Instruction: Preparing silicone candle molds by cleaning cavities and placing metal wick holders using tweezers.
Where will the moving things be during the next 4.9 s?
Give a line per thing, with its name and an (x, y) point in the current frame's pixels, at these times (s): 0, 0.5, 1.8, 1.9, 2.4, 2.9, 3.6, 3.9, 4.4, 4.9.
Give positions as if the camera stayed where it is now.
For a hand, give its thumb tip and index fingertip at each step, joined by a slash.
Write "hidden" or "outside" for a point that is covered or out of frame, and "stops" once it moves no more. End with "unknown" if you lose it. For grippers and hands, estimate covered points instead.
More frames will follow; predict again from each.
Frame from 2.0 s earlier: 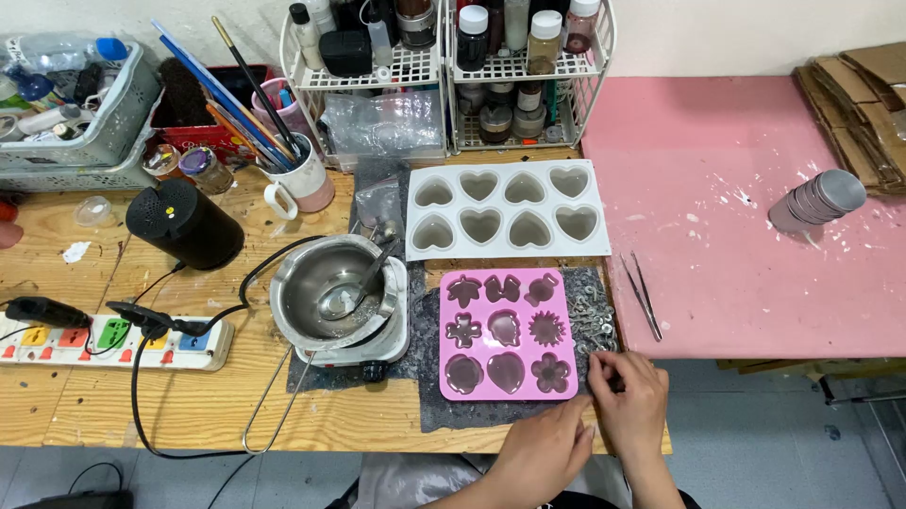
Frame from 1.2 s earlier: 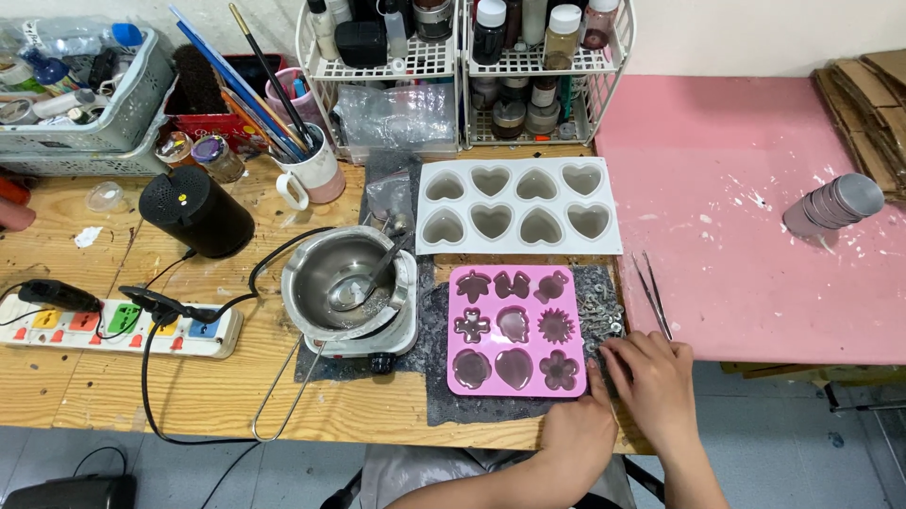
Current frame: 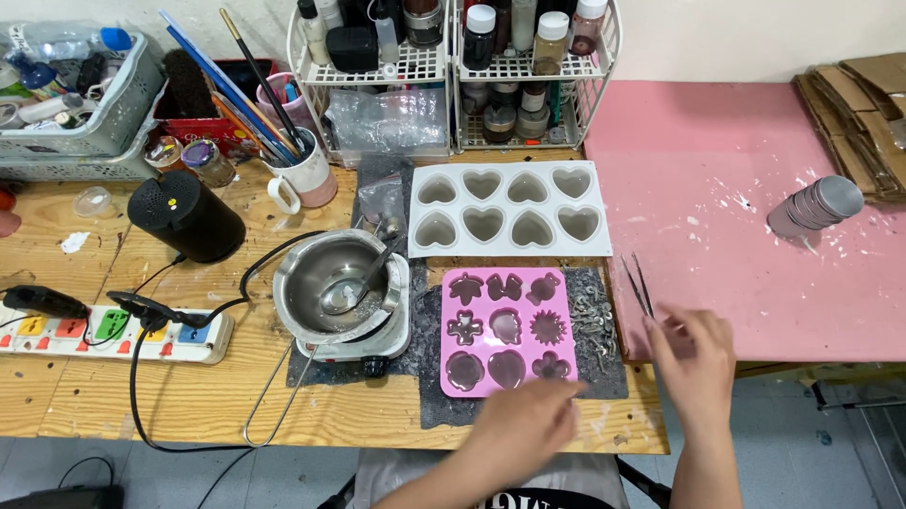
metal tweezers: (641, 294) (642, 285) (550, 303) (564, 303) (627, 254) (582, 293) (601, 270) (583, 279) (574, 281) (571, 283)
left hand: (573, 412)/(580, 388) (488, 329)/(498, 303) (499, 336)/(510, 311) (501, 331)/(510, 304) (522, 289)/(528, 266) (532, 280)/(536, 265) (510, 283)/(517, 262) (516, 276)/(519, 257) (528, 263)/(526, 270) (525, 264)/(524, 270)
right hand: (646, 325)/(659, 308) (642, 293)/(646, 284) (568, 318)/(563, 299) (572, 313)/(567, 295) (619, 264)/(624, 243) (575, 305)/(574, 281) (593, 280)/(593, 261) (574, 290)/(569, 276) (570, 292)/(564, 280) (568, 293)/(562, 281)

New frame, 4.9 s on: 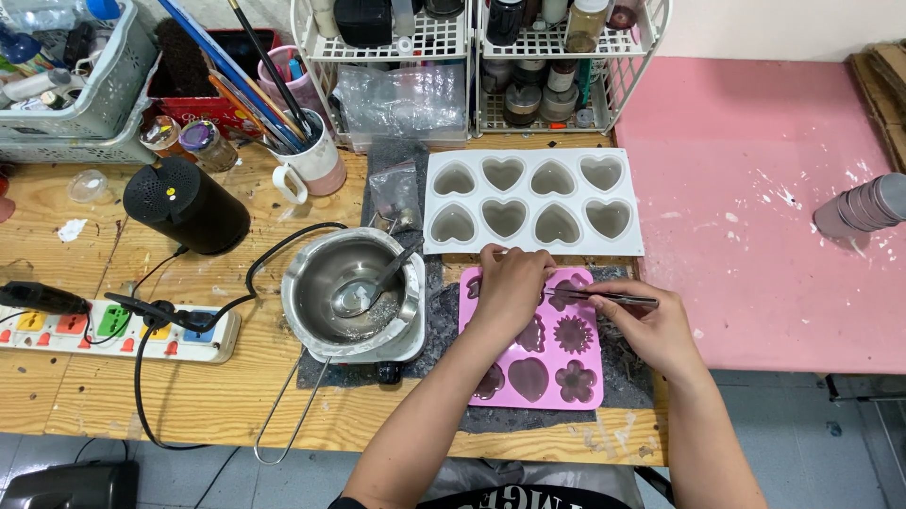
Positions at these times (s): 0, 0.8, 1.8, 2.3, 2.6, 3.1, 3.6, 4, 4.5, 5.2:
metal tweezers: (604, 296) (604, 297) (606, 292) (605, 294) (602, 294) (602, 296) (603, 296) (602, 300) (633, 295) (645, 294)
left hand: (551, 269)/(550, 275) (552, 268)/(550, 275) (551, 270)/(550, 275) (551, 270)/(550, 274) (551, 269)/(550, 275) (550, 270)/(549, 275) (550, 270)/(549, 275) (552, 270)/(549, 274) (543, 275)/(551, 267) (577, 301)/(577, 292)
right hand: (598, 303)/(592, 289) (598, 306)/(592, 292) (598, 299)/(593, 284) (595, 302)/(591, 287) (594, 301)/(590, 287) (595, 306)/(590, 290) (594, 305)/(590, 291) (594, 307)/(590, 295) (619, 301)/(614, 291) (632, 296)/(637, 289)

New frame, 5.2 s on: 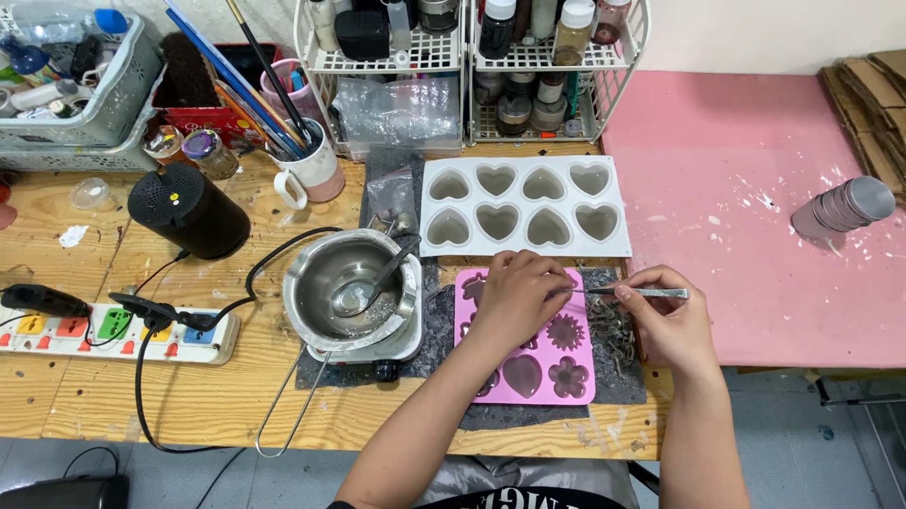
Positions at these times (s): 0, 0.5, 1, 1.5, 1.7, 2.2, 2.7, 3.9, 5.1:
metal tweezers: (633, 291) (651, 287) (656, 285) (652, 286) (638, 293) (651, 292) (610, 285) (580, 287) (629, 279)
left hand: (568, 299)/(567, 290) (563, 294)/(566, 283) (562, 295)/(567, 287) (571, 306)/(567, 275) (580, 307)/(573, 295) (544, 282)/(550, 277) (504, 283)/(512, 273) (515, 267)/(518, 265) (519, 287)/(522, 276)
right hand: (621, 293)/(626, 286) (638, 283)/(646, 280) (640, 277)/(645, 275) (642, 274)/(635, 275) (627, 284)/(625, 283) (637, 290)/(640, 288) (603, 294)/(602, 278) (577, 293)/(575, 285) (623, 285)/(629, 276)

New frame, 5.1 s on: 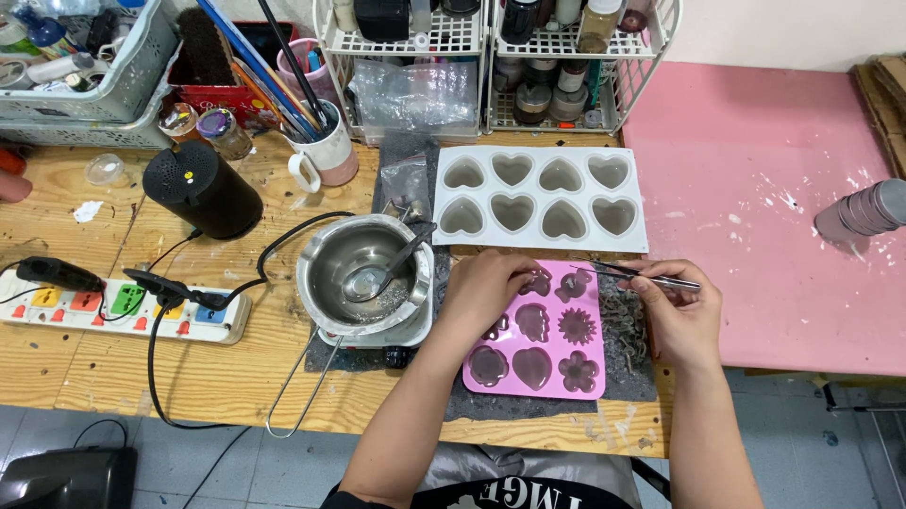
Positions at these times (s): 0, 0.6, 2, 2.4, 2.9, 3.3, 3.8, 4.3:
metal tweezers: (646, 276) (698, 261) (678, 285) stops
left hand: (532, 279)/(535, 268) (540, 284)/(531, 281) (482, 390)/(478, 381) (467, 385)/(462, 378) (465, 382)/(460, 382) stops
right hand: (639, 282)/(645, 273) (689, 263)/(700, 257) (608, 286)/(612, 285) (599, 281)/(603, 280) (637, 301)/(639, 305) (602, 377)/(608, 379) (604, 379)/(606, 387) (618, 369)/(624, 378)

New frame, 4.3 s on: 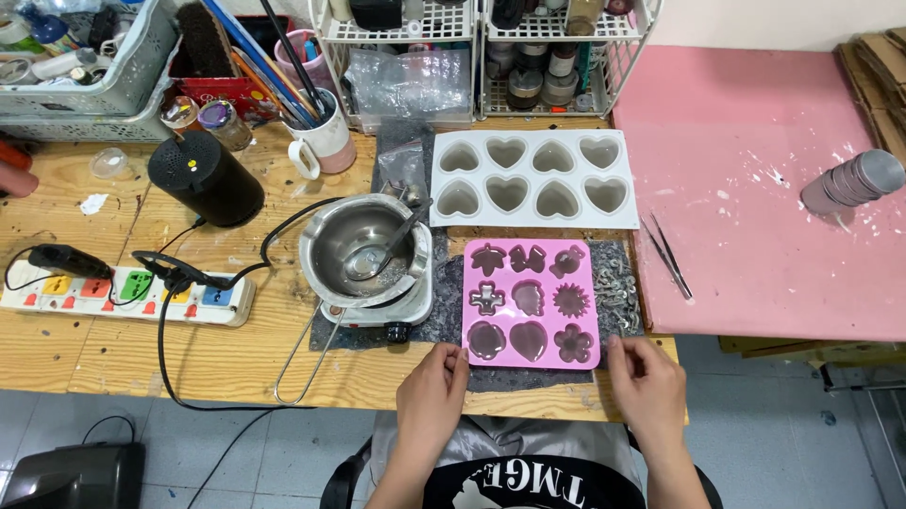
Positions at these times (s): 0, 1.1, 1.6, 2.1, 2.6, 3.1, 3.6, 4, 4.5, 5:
left hand: (465, 356)/(461, 362) (463, 357)/(459, 360) (462, 357)/(458, 360) (462, 362)/(454, 346) (517, 361)/(517, 343) (562, 369)/(564, 354) (570, 379)/(573, 366) (608, 365)/(613, 343) (616, 349)/(620, 341) (638, 349)/(649, 331)
right hand: (613, 340)/(619, 350) (474, 248)/(477, 240) (476, 245)/(472, 239) (567, 263)/(561, 249) (626, 347)/(642, 342) (619, 350)/(631, 343) (618, 349)/(625, 342) (614, 352)/(624, 341) (621, 354)/(634, 342) (650, 350)/(655, 339)

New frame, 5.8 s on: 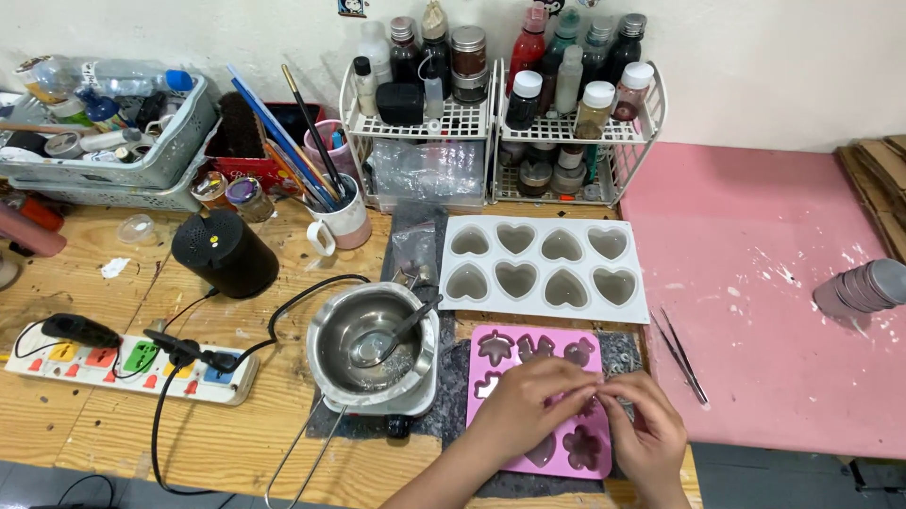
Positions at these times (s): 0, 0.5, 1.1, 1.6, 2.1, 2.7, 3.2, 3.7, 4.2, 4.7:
small metal wick holder: (599, 387) (596, 388) (596, 388) (594, 389) (593, 386) (617, 359) hidden hidden hidden hidden
left hand: (589, 399)/(596, 379) (584, 395)/(596, 378) (583, 395)/(591, 382) (580, 394)/(587, 380) (580, 394)/(585, 381) (501, 374)/(507, 377) (458, 444)/(442, 461) (458, 445)/(447, 448) (461, 441)/(447, 450) (461, 438)/(447, 448)
right hand: (602, 399)/(601, 384) (601, 399)/(603, 389) (598, 397)/(605, 383) (601, 397)/(607, 387) (599, 393)/(603, 385) (631, 364)/(626, 352) (597, 359)/(603, 332) (598, 361)/(603, 337) (570, 353)/(571, 334) (477, 320)/(478, 308)

